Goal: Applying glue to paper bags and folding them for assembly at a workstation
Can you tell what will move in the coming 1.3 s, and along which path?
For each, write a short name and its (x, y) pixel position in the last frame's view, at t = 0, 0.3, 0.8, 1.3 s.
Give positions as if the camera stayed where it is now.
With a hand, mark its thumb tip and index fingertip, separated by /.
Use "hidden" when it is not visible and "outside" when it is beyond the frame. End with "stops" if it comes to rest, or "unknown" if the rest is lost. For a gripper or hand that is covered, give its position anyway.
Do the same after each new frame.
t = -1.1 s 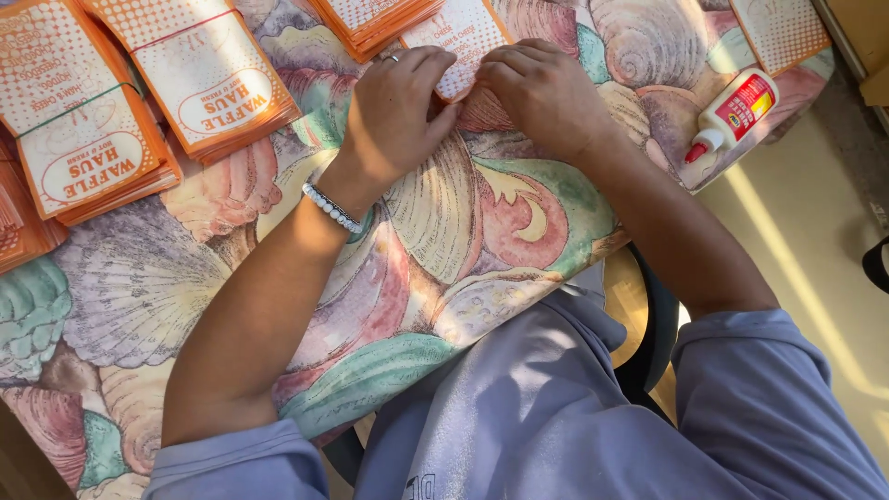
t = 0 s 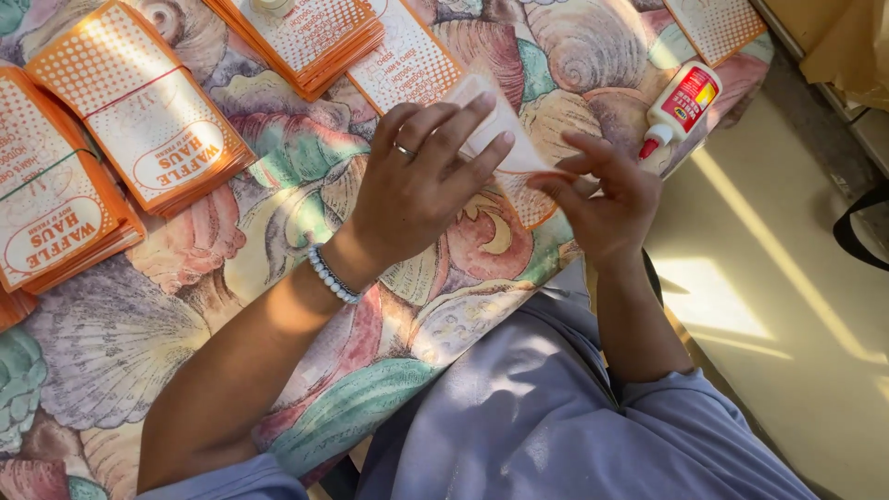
white glue bottle with red cap: (681, 106) (681, 106) (684, 97) (744, 106)
left hand: (496, 165)/(504, 135) (477, 166)/(474, 175) (460, 227)/(446, 220) (509, 221)/(536, 176)
right hand: (533, 173)/(567, 137) (551, 165)/(579, 137) (664, 75)/(729, 61) (709, 118)/(745, 100)

